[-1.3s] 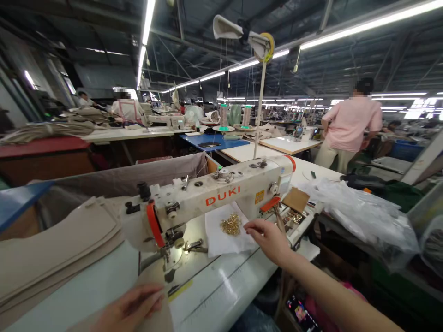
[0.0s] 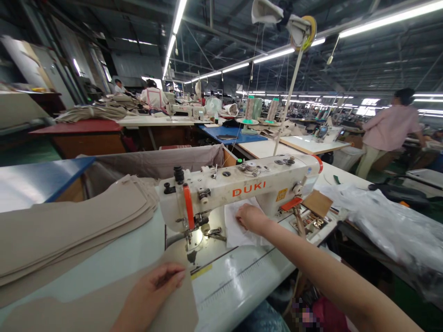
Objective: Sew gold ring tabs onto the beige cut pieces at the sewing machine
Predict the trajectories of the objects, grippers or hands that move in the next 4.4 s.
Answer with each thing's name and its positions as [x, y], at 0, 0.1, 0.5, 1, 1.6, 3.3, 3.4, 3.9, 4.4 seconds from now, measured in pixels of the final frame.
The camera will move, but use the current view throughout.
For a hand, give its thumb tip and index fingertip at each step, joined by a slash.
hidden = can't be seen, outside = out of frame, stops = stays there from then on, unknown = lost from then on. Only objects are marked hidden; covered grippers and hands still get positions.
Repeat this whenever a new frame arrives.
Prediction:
beige cut fabric piece: [118, 306] [116, 307] [113, 312] [103, 326] outside stops
gold ring with small beige tab: hidden hidden hidden hidden [226, 252] hidden hidden hidden outside
left hand: [185, 274]/[186, 275] [184, 275]/[185, 275] [185, 273]/[186, 277] [185, 272]/[186, 277] [194, 278]/[196, 279] unknown
right hand: [242, 220]/[240, 225] [241, 219]/[240, 223] [243, 222]/[243, 225] [240, 221]/[241, 223] [229, 255]/[230, 248] unknown

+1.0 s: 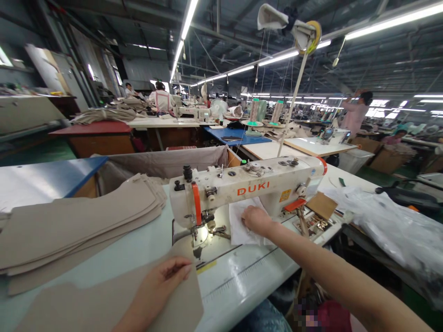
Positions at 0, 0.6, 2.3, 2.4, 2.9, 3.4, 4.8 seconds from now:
beige cut fabric piece: [125, 302] outside stops
gold ring with small beige tab: hidden [230, 247] hidden hidden hidden [184, 331] [187, 318]
left hand: [192, 265]/[192, 270] [200, 271]/[202, 272] unknown
right hand: [244, 221]/[244, 223] [234, 250]/[234, 244] unknown

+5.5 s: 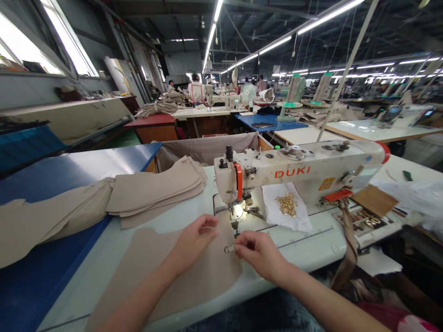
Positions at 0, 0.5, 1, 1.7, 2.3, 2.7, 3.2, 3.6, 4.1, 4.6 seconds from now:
beige cut fabric piece: [168, 272] [173, 277] [186, 273] [197, 260] [208, 247] [212, 244] [196, 252] [198, 257] [199, 253] [201, 247]
gold ring with small beige tab: [229, 249] [223, 227] [226, 226] hidden hidden hidden hidden hidden hidden hidden
left hand: [219, 234]/[219, 227] [218, 244]/[221, 226] [226, 230]/[229, 235] [226, 229]/[230, 234] stops
right hand: [236, 249]/[235, 255] [231, 231]/[230, 234] [231, 231]/[229, 236] [240, 250]/[236, 244] [243, 269]/[238, 244] [243, 268]/[239, 243] [246, 307]/[235, 264] [234, 270]/[228, 254] [232, 261]/[228, 253] [233, 262]/[228, 251]

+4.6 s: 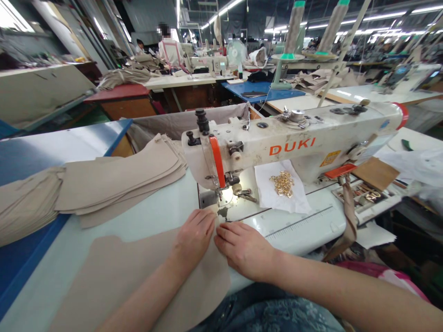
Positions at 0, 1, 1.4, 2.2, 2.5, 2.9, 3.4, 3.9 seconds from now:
beige cut fabric piece: [149, 281] [144, 289] [151, 275] [161, 254] [161, 253] [160, 256] [156, 258] [159, 255]
left hand: [215, 220]/[219, 221] [213, 223]/[220, 220] [217, 215]/[223, 213] [219, 201]/[223, 200] [219, 201]/[223, 200] [219, 203]/[222, 199] [217, 210]/[223, 202] [217, 205]/[223, 200]
right hand: [221, 255]/[215, 242] [218, 233]/[216, 229] [221, 224]/[221, 222] [223, 210]/[223, 210] [222, 211]/[223, 209] [223, 211]/[223, 209] [223, 216]/[222, 215] [222, 213]/[221, 211]

